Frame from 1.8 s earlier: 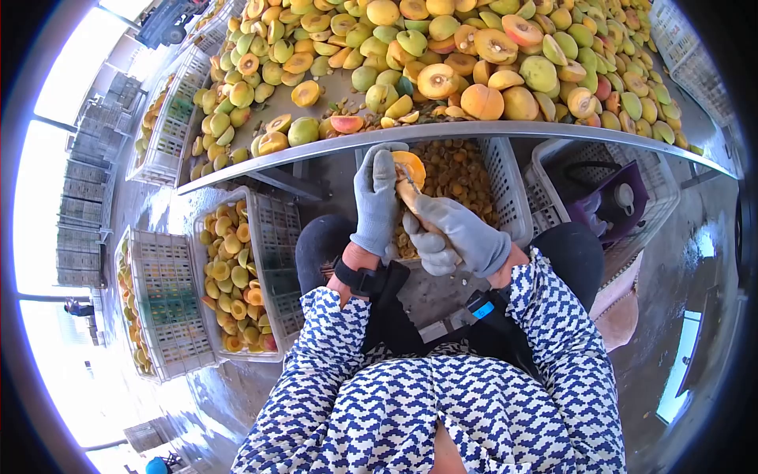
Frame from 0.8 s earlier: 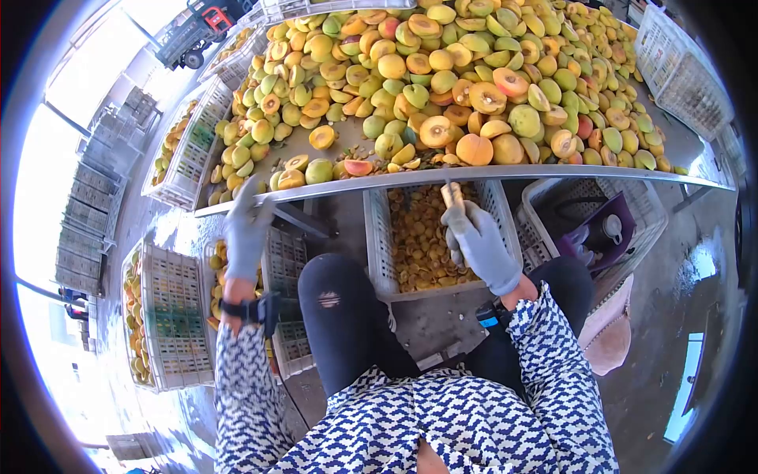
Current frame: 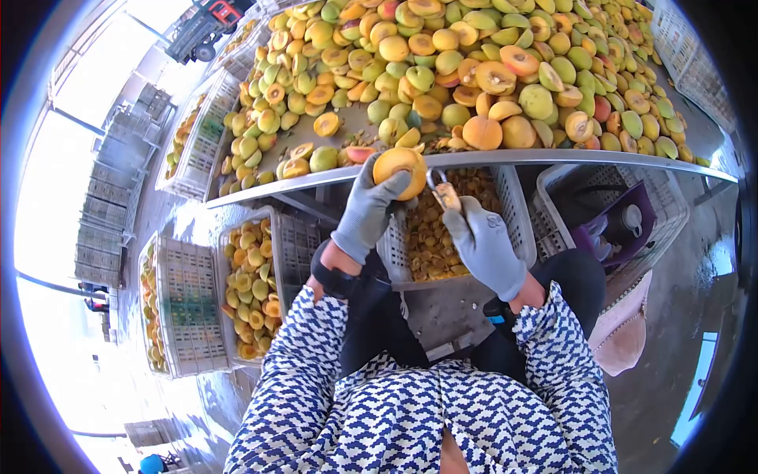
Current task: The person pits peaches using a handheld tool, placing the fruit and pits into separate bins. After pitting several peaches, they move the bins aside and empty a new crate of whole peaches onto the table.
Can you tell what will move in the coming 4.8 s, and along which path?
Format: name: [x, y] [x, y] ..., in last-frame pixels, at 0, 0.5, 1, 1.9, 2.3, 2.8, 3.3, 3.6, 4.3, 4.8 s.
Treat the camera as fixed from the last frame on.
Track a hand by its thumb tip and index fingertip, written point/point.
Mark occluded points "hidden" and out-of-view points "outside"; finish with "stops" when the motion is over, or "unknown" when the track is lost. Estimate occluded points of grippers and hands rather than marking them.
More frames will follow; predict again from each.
wooden-handled pitting tool: [447, 197] [407, 204] [411, 204] [402, 229] [439, 223] [491, 170] [580, 159] [465, 196] [414, 203] [408, 214]
large yellow peach half: [399, 173] [372, 190] [380, 190] [389, 206] [305, 215] hidden hidden hidden hidden hidden
yellow peach half: [505, 110] [505, 110] [505, 110] [505, 110] [505, 110] [505, 110] [502, 100] [422, 174] [387, 188] [393, 192]
left hand: [403, 173]/[401, 156] [363, 184]/[376, 171] [371, 184]/[381, 171] [373, 193]/[399, 185] [277, 202]/[302, 195] [308, 173]/[304, 150] [496, 110]/[503, 89] [414, 169]/[416, 156] [376, 183]/[385, 168] [385, 190]/[388, 174]
right hand: [449, 214]/[456, 217] [405, 220]/[418, 223] [409, 223]/[421, 223] [419, 222]/[408, 258] [440, 233]/[444, 244] [488, 181]/[472, 199] [583, 164]/[560, 174] [464, 213]/[472, 220] [410, 222]/[423, 222] [403, 230]/[415, 231]

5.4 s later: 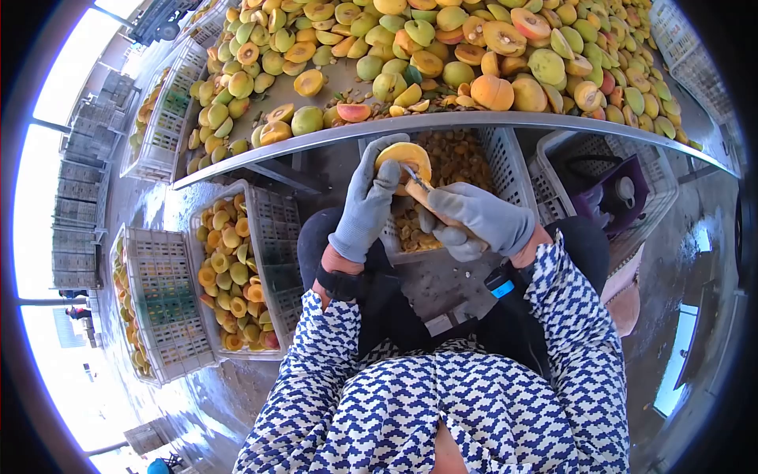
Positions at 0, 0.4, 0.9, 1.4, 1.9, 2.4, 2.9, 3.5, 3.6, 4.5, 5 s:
wooden-handled pitting tool: [420, 193] [436, 173] [463, 167] [597, 124] [508, 147] [454, 145] [462, 160] [430, 169] [426, 171] [428, 193] [427, 196]
yellow peach half: [403, 165] [380, 152] hidden hidden hidden hidden hidden hidden hidden hidden hidden
orange peach half: hidden hidden hidden hidden [428, 114] [422, 175] [387, 155] [409, 150] [406, 151] [407, 172] [413, 170]
green leaf: hidden hidden hidden hidden [389, 97] [417, 170] [439, 173] hidden hidden hidden hidden
left hand: [393, 158]/[398, 138] [351, 148]/[375, 138] [196, 230]/[170, 220] [501, 66]/[483, 50] [438, 112]/[426, 97] [416, 166]/[420, 145] [357, 144]/[382, 131] [395, 148]/[401, 131] [396, 147]/[399, 131] [399, 162]/[414, 154] [396, 160]/[423, 146]
right hand: [432, 189]/[429, 227] [453, 179]/[434, 214] [462, 181]/[459, 198] [598, 128]/[575, 139] [510, 164]/[498, 180] [437, 175]/[443, 170] [453, 174]/[466, 167] [429, 186]/[440, 186] [424, 189]/[433, 188] [439, 188]/[442, 228] [445, 189]/[432, 231]

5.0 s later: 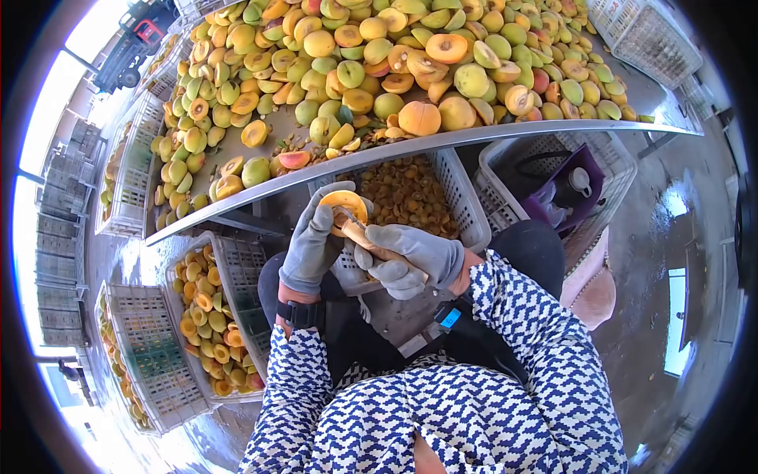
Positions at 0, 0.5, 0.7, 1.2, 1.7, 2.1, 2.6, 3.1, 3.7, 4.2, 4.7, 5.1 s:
wooden-handled pitting tool: [356, 233] [396, 216] [400, 223] [439, 143] [488, 128] [410, 176] [352, 206] [353, 205] [348, 233] [373, 225] [375, 209] [472, 140]
orange peach half: [343, 211] [268, 221] [199, 274] hidden hidden hidden hidden hidden hidden hidden hidden hidden
yellow-orange peach half: [398, 83] [398, 83] [398, 83] [398, 83] [392, 68] [326, 151] [332, 191] [336, 187] [338, 213] [319, 195] hidden hidden
left hand: [324, 205]/[352, 186] [232, 221]/[264, 208] [184, 279]/[194, 266] [319, 123]/[311, 106] [395, 74]/[395, 53] [321, 145]/[327, 132] [310, 189]/[322, 170] [316, 188]/[321, 165] [320, 205]/[342, 189] [314, 193]/[307, 178] [189, 299]/[161, 284] [390, 78]/[373, 62]
right hand: [371, 224]/[366, 264] [394, 230]/[410, 222] [398, 235]/[417, 229] [434, 154]/[428, 167] [481, 139]/[473, 151] [412, 192]/[414, 203] [352, 227]/[366, 221] [352, 224]/[366, 218] [353, 238]/[362, 268] [374, 239]/[382, 260] [375, 224]/[386, 236] [467, 154]/[457, 172]

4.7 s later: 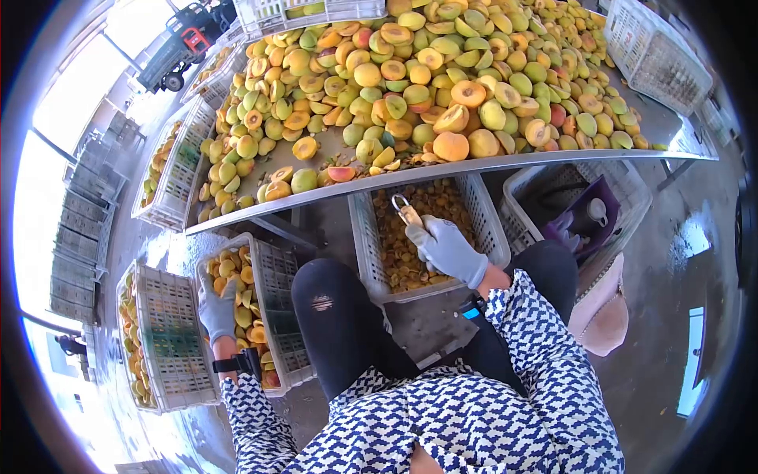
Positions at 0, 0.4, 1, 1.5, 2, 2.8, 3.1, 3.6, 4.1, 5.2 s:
wooden-handled pitting tool: [410, 217] [492, 162] [503, 167] [404, 218] [386, 224] [427, 216] [421, 215] [461, 181] [451, 192] [386, 235]
red-skinned orange peach half: [469, 92] [469, 92] [446, 101] [384, 210] [374, 209] [275, 240] hidden hidden hidden [249, 360]
yellow-green peach half: hidden hidden hidden hidden hidden hidden hidden hidden [373, 139] [377, 218]
left hand: [227, 283]/[201, 265] [428, 109]/[414, 95] [457, 109]/[447, 93] [376, 204]/[375, 188] [366, 206]/[361, 185] [271, 236]/[263, 219] [202, 302]/[182, 296] [388, 116]/[402, 94] [373, 132]/[376, 130] [364, 204]/[369, 204]
right hand: [410, 229]/[417, 242] [487, 172]/[479, 188] [504, 177]/[501, 185] [408, 233]/[417, 227] [383, 237]/[391, 236] [428, 222]/[429, 240] [423, 226]/[424, 243] [459, 192]/[456, 206] [450, 203]/[451, 212] [383, 250]/[393, 250]

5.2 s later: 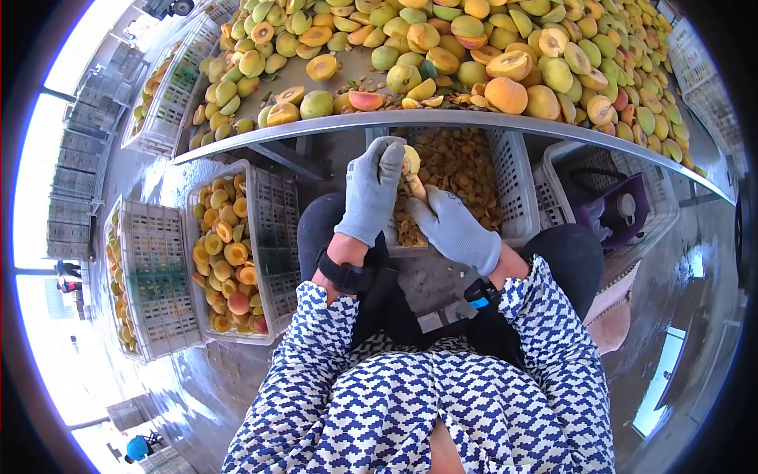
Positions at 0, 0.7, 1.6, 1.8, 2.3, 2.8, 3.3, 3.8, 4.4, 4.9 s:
wooden-handled pitting tool: [416, 187] [425, 199] [447, 185] [443, 197] [456, 213] [403, 196] [388, 195] [343, 206] [367, 197] [349, 199]
yellow-green peach half: [406, 162] [419, 172] [361, 159] [230, 215] [226, 286] [233, 266] stops
left hand: [397, 145]/[399, 145] [407, 149]/[424, 153] [324, 146]/[354, 151] [203, 226]/[209, 207] [226, 286]/[205, 281] [227, 234]/[211, 227] [212, 246]/[203, 239] [228, 291]/[220, 282] [313, 341]/[309, 336] [321, 334]/[309, 327]
right hand: [410, 205]/[421, 206] [442, 194]/[434, 231] [453, 210]/[462, 201] [446, 212]/[458, 206] [451, 230]/[465, 220] [393, 208]/[409, 210] [381, 208]/[390, 206] [338, 222]/[348, 215] [359, 209]/[372, 199] [343, 212]/[355, 204]

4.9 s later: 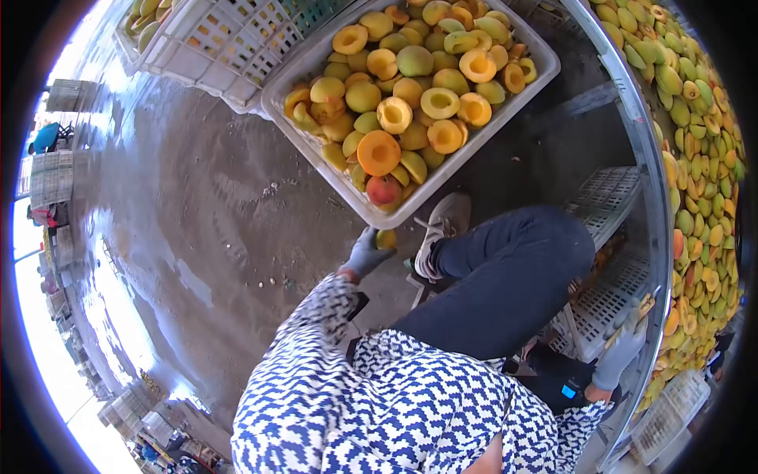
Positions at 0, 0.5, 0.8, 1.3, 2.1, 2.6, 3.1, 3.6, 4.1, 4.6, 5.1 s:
wooden-handled pitting tool: [644, 307] [643, 310] [646, 322] [645, 314] [642, 292] [634, 291] [647, 324] [651, 332] [657, 378] hidden [651, 346]
dirt-specked yellow peach half: [385, 239] [313, 208] [325, 144] hidden hidden hidden hidden hidden hidden hidden hidden
left hand: [392, 246]/[385, 224] [293, 226]/[307, 185] [335, 163]/[322, 124] [337, 140]/[340, 108] [452, 1]/outside [495, 66]/[496, 29] [473, 69]/[483, 39] [354, 64]/[330, 35] [369, 127]/[353, 86] [396, 173]/[391, 133] [128, 100]/[92, 37]
right hand: [637, 307]/[633, 299] [639, 311]/[634, 298] [640, 324]/[637, 309] [639, 319]/[632, 306] [634, 291]/[630, 288] [627, 291]/[624, 286] [641, 324]/[638, 316] [644, 335]/[642, 325] [653, 376]/[651, 364] [695, 403]/[699, 364] [620, 374]/[616, 343]

